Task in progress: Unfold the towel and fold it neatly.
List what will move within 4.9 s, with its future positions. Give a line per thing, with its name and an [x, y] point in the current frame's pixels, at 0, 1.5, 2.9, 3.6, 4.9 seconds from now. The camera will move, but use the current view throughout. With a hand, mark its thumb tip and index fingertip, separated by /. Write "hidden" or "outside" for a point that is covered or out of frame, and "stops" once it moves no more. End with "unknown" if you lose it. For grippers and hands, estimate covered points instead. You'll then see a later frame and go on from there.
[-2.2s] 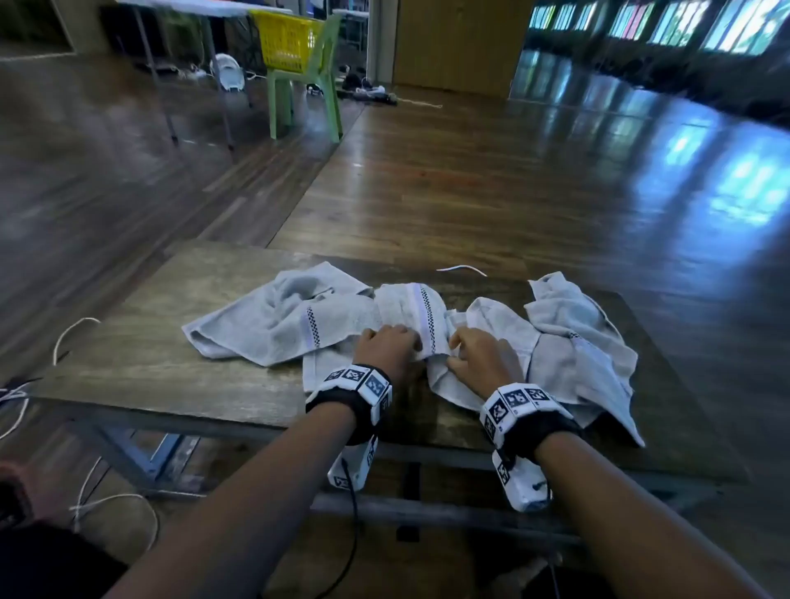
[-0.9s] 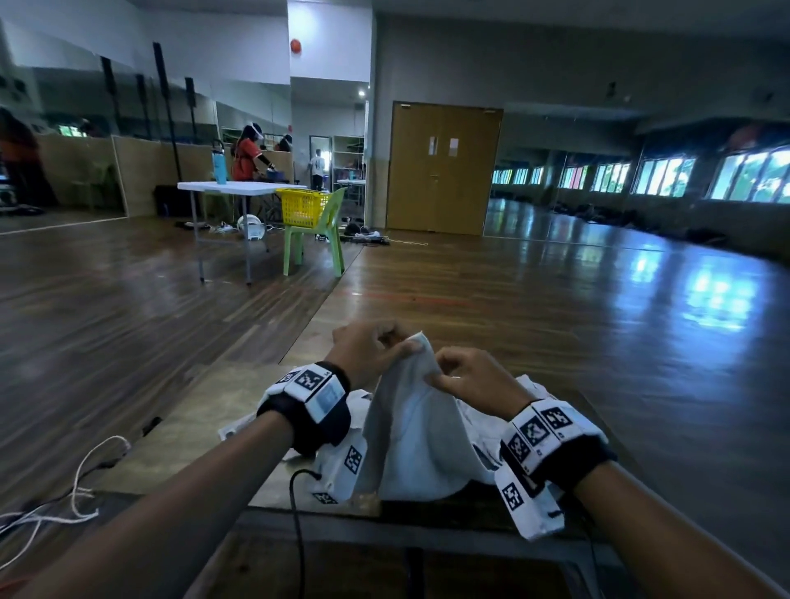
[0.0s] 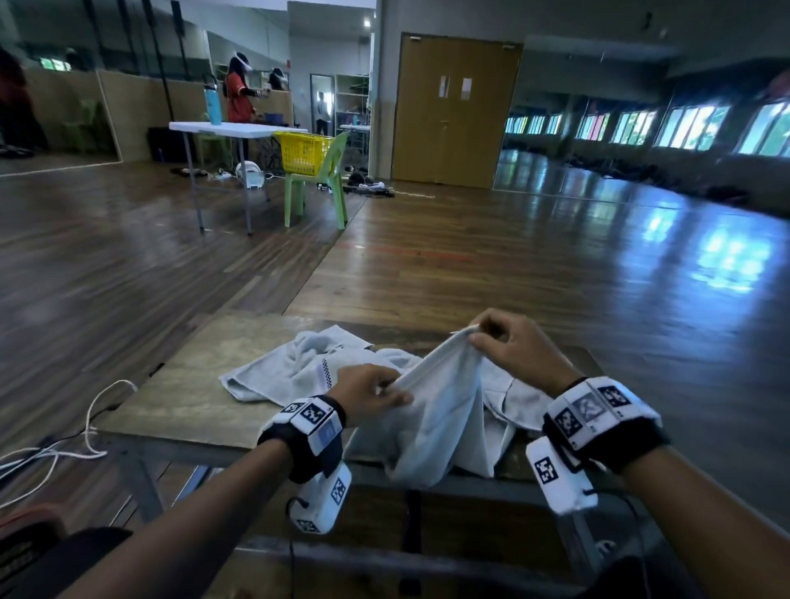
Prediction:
white towel with checkered stripe: [432, 414] [443, 151] [402, 409] stops
left hand: [416, 394]/[383, 402] outside [321, 459]/[325, 455] [326, 405]/[327, 405] [314, 461]/[318, 452]
right hand: [471, 337]/[470, 340] outside [495, 466]/[491, 467] [497, 418]/[496, 413] [494, 473]/[489, 455]

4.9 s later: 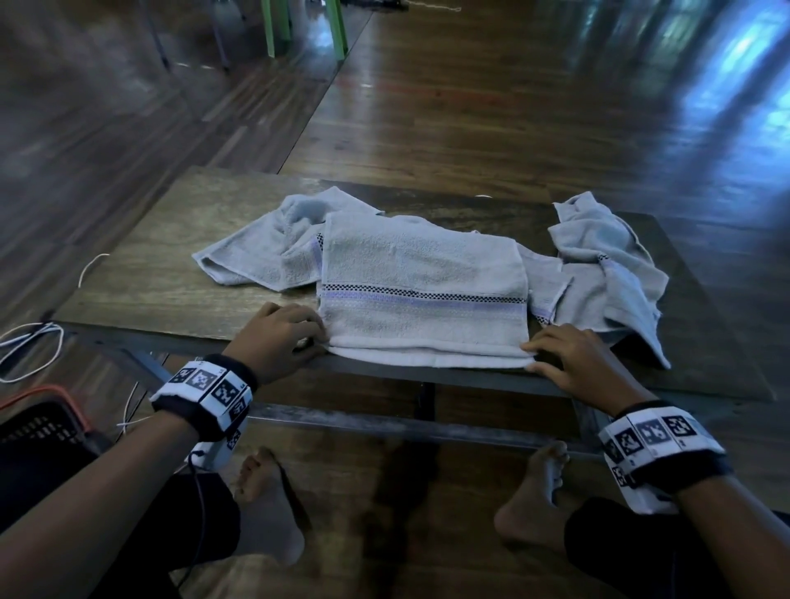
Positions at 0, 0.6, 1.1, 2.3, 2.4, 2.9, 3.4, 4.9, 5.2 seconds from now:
white towel with checkered stripe: [423, 291] [425, 292] [423, 290] [422, 289] [422, 290] [424, 276] [467, 215] [427, 314] [428, 317]
left hand: [316, 354]/[320, 345] [321, 350]/[328, 344] [317, 344]/[324, 329] [323, 340]/[325, 338] [324, 340]/[324, 338] [314, 319]/[318, 311] [205, 61]/[236, 47] [332, 332]/[335, 323] [316, 320]/[317, 318]
right hand: [529, 369]/[525, 349] [537, 367]/[530, 360] [531, 358]/[521, 346] [530, 357]/[520, 346] [532, 357]/[521, 346] [551, 339]/[542, 324] [741, 140]/[745, 117] [530, 345]/[526, 337] [549, 331]/[544, 328]

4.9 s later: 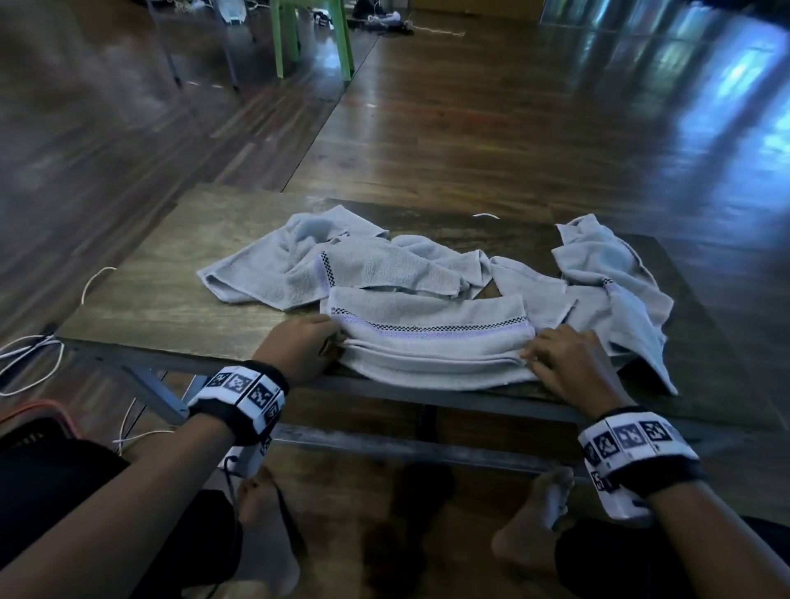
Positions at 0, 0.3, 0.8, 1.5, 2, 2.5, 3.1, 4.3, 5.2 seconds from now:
white towel with checkered stripe: [430, 336] [431, 340] [429, 343] [437, 351] [418, 358] [428, 366] [408, 355] [391, 350] [335, 336]
left hand: [334, 353]/[337, 343] [318, 341]/[319, 339] [323, 399]/[323, 379] [304, 338]/[302, 326] [311, 299]/[308, 309] [365, 323]/[370, 310] [391, 346]/[368, 303] [492, 417]/[490, 401] [272, 340]/[277, 353]
right hand: [534, 369]/[529, 361] [553, 356]/[548, 352] [547, 394]/[536, 376] [575, 351]/[571, 336] [531, 323]/[525, 323] [488, 335]/[483, 312] [446, 362]/[449, 327] [494, 330]/[496, 324] [328, 272]/[326, 269]

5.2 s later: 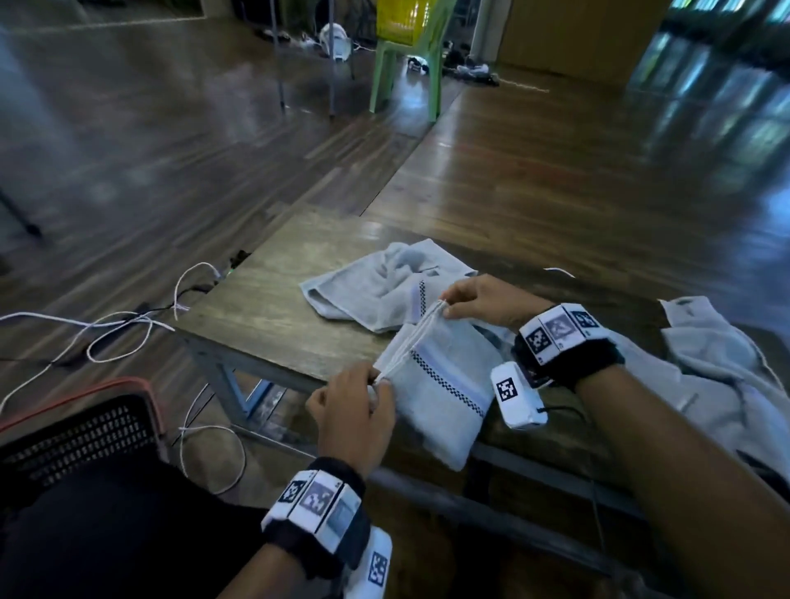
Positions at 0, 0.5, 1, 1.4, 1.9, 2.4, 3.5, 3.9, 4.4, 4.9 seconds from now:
white towel with checkered stripe: [442, 383] [420, 385] [419, 391] [423, 401] [520, 402] [540, 442] [541, 442] [550, 443] [543, 439] [543, 439]
left hand: [385, 376]/[386, 389] [357, 382]/[357, 393] [369, 385]/[357, 389] [361, 387]/[354, 386] [469, 337]/[470, 335] [504, 372]/[497, 365] [508, 368]/[509, 370] [552, 420]/[534, 388] [524, 404]/[505, 363] [494, 403]/[474, 417]
right hand: [441, 315]/[438, 311] [410, 319]/[421, 327] [412, 329]/[421, 336] [426, 338]/[438, 343] [585, 375]/[581, 357] [592, 399]/[588, 389] [587, 394]/[584, 391] [576, 413]/[572, 393] [578, 420]/[587, 388] [597, 429]/[611, 464]

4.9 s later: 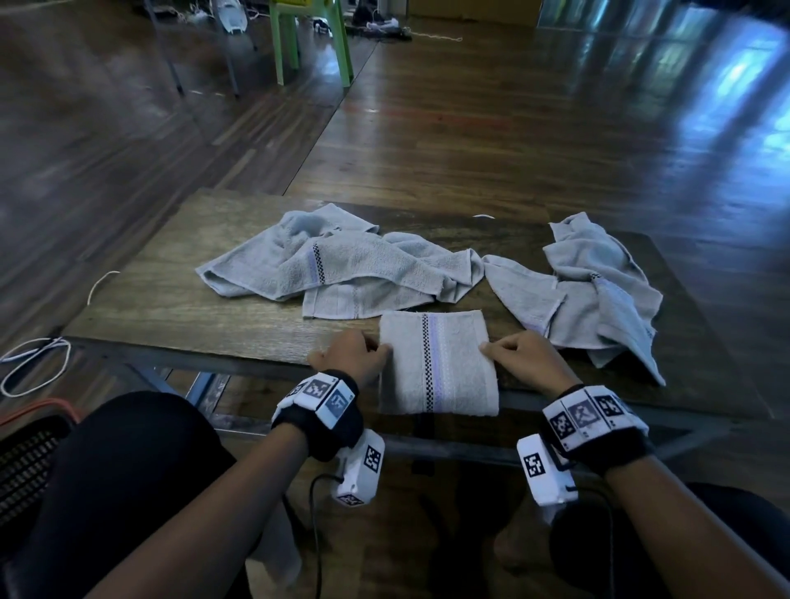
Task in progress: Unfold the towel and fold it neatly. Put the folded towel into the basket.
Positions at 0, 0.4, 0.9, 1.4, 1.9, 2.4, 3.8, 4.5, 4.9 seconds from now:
white towel with checkered stripe: [437, 362] [437, 363] [432, 368] [380, 290] outside outside [79, 510] [90, 508] [90, 508]
left hand: [389, 340]/[376, 357] [398, 347]/[387, 363] [383, 359]/[382, 351] [259, 287]/[266, 273] outside outside [23, 534]/outside [26, 552]/[19, 553] outside
right hand: [480, 342]/[498, 370] [472, 345]/[483, 359] [480, 365]/[476, 362] [457, 262]/[445, 272] outside outside [64, 505]/[60, 475] [71, 524]/[86, 516] outside

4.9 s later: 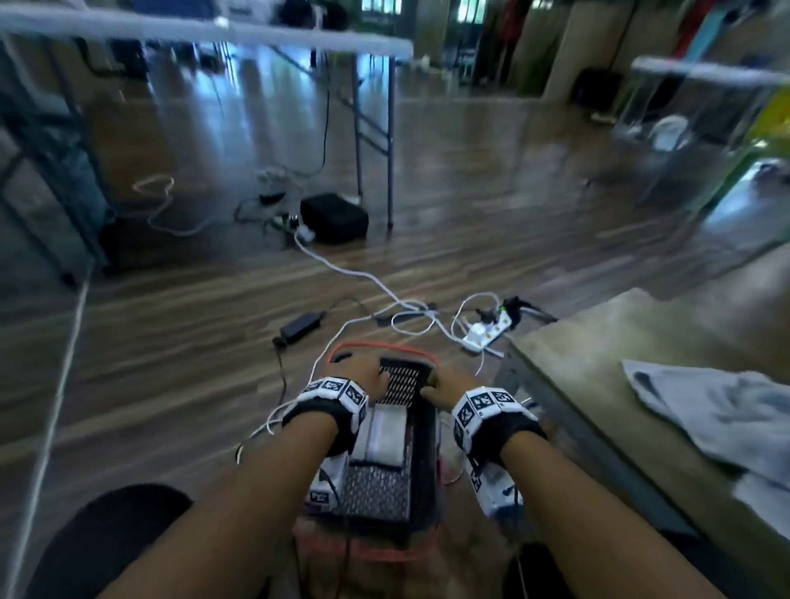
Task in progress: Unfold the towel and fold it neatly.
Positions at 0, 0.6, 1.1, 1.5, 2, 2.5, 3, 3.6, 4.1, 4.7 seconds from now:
white towel with checkered stripe: [763, 451] [763, 451] [763, 451] [763, 451] outside outside outside outside outside outside
left hand: [388, 374]/[376, 375] [703, 388]/[649, 367] outside outside outside outside outside outside outside unknown
right hand: [422, 393]/[436, 402] outside outside outside outside outside outside outside unknown

